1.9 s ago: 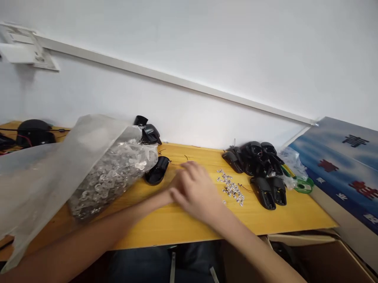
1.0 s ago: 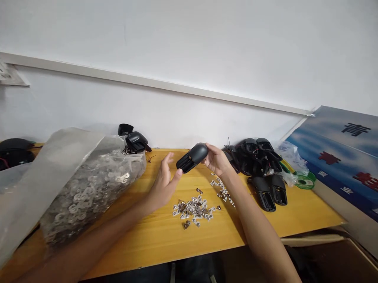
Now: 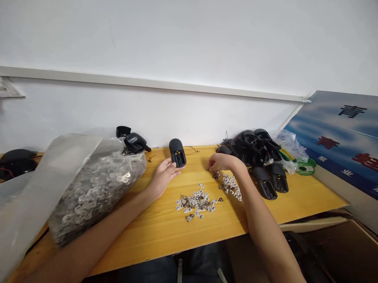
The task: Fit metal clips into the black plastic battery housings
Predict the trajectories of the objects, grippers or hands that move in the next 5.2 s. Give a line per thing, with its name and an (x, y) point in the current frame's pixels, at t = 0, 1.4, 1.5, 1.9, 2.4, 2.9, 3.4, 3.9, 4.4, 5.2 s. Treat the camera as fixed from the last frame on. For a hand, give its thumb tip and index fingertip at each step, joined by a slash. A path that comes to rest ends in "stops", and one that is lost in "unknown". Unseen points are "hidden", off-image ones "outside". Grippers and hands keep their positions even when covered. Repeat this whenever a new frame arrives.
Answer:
black plastic battery housing: (177, 153) (173, 154) (174, 155) (175, 153) (177, 154) (178, 154) (177, 153) (165, 154) (170, 155) (199, 144)
left hand: (177, 163)/(177, 159) (176, 164)/(176, 160) (176, 164)/(177, 160) (177, 165)/(177, 161) (180, 165)/(178, 159) (180, 166)/(178, 159) (179, 163)/(176, 160) (177, 161)/(176, 161) (178, 162)/(178, 163) (184, 169)/(181, 160)
right hand: (211, 174)/(211, 173) (187, 161)/(187, 161) (185, 162)/(185, 161) (183, 166)/(181, 167) (185, 164)/(186, 164) (184, 166)/(181, 167) (184, 165)/(184, 166) (186, 160)/(183, 160) (185, 162)/(182, 167) (191, 152)/(197, 141)

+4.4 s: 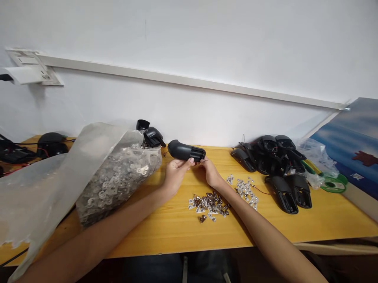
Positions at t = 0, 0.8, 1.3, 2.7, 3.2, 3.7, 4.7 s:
black plastic battery housing: (186, 152) (218, 144) (300, 177) hidden hidden hidden hidden
black plastic battery housing: hidden hidden hidden (202, 173) (198, 164) (196, 164) (182, 161)
left hand: (194, 160)/(193, 161) (200, 167)/(197, 158) (191, 156)/(193, 159) (209, 175)/(209, 167) (209, 176)/(198, 160) (205, 172)/(196, 157) (178, 153)/(193, 158)
right hand: (200, 161)/(196, 166) (210, 151)/(216, 141) (294, 178)/(299, 181) (209, 179)/(205, 167) outside/(221, 282) (219, 280)/outside (200, 154)/(204, 153)

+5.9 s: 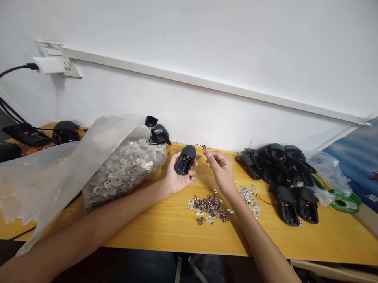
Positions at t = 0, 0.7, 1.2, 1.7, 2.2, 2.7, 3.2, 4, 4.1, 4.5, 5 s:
black plastic battery housing: (185, 160) (185, 160) (195, 160) (192, 159) (193, 159) (193, 159) (193, 159) (194, 161) stops
small circuit board with wires: (204, 148) (205, 149) (213, 149) (214, 151) (209, 154) (209, 153) (209, 154) (212, 150) (212, 150) (229, 144) (227, 143)
left hand: (182, 152)/(198, 156) (183, 151)/(197, 156) (204, 167)/(193, 154) (203, 165)/(195, 160) (203, 165)/(195, 160) (203, 166)/(196, 160) (203, 165)/(196, 161) (198, 162)/(198, 159) (199, 162)/(199, 160) (195, 159)/(197, 158) (195, 160)/(199, 162)
right hand: (207, 154)/(202, 156) (208, 154)/(205, 154) (218, 154)/(215, 157) (220, 156)/(218, 160) (215, 160)/(211, 162) (215, 160)/(212, 163) (215, 160)/(211, 162) (219, 157)/(216, 161) (218, 157)/(216, 161) (230, 148)/(227, 150) (227, 149)/(225, 150)

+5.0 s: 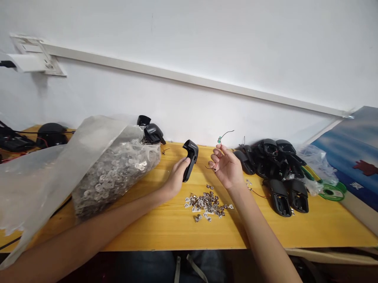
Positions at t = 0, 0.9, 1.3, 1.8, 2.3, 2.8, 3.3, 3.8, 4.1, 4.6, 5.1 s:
black plastic battery housing: (190, 160) (198, 171) (204, 177) (206, 181) (205, 176) (208, 176) (206, 178) (204, 175) (206, 179) (205, 172) (206, 169)
small circuit board with wires: (220, 140) (197, 149) (195, 152) (194, 156) (198, 151) (199, 151) (196, 153) (199, 150) (197, 152) (205, 148) (204, 148)
left hand: (189, 158)/(194, 160) (197, 165)/(196, 168) (201, 178)/(204, 178) (202, 182)/(203, 182) (201, 177)/(201, 178) (204, 180)/(209, 176) (204, 177)/(207, 179) (198, 173)/(202, 171) (193, 165)/(194, 159) (194, 163)/(195, 156) (194, 159)/(194, 159)
right hand: (221, 145)/(219, 147) (203, 153)/(194, 157) (206, 151)/(195, 160) (204, 156)/(198, 168) (208, 150)/(196, 158) (213, 149)/(198, 157) (210, 150)/(196, 160) (211, 148)/(197, 157) (211, 150)/(196, 160) (209, 156)/(204, 150) (203, 161)/(203, 151)

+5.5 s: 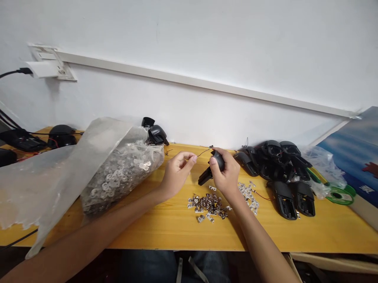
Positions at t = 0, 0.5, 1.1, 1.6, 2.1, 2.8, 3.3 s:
small circuit board with wires: (210, 147) (211, 147) (210, 148) (207, 149) (208, 148) (205, 148) (219, 140)
right hand: (211, 159)/(210, 150) (211, 158)/(211, 149) (208, 159)/(209, 150) (206, 160)/(208, 152) (207, 160)/(208, 151) (203, 162)/(204, 152) (231, 147)/(212, 145)

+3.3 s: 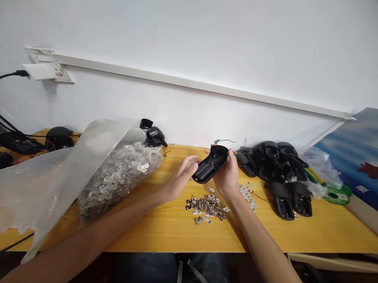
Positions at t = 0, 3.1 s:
translucent plastic bag of metal clips: (101, 170) (84, 177)
right hand: (228, 149)/(209, 146) (157, 147)/(151, 148)

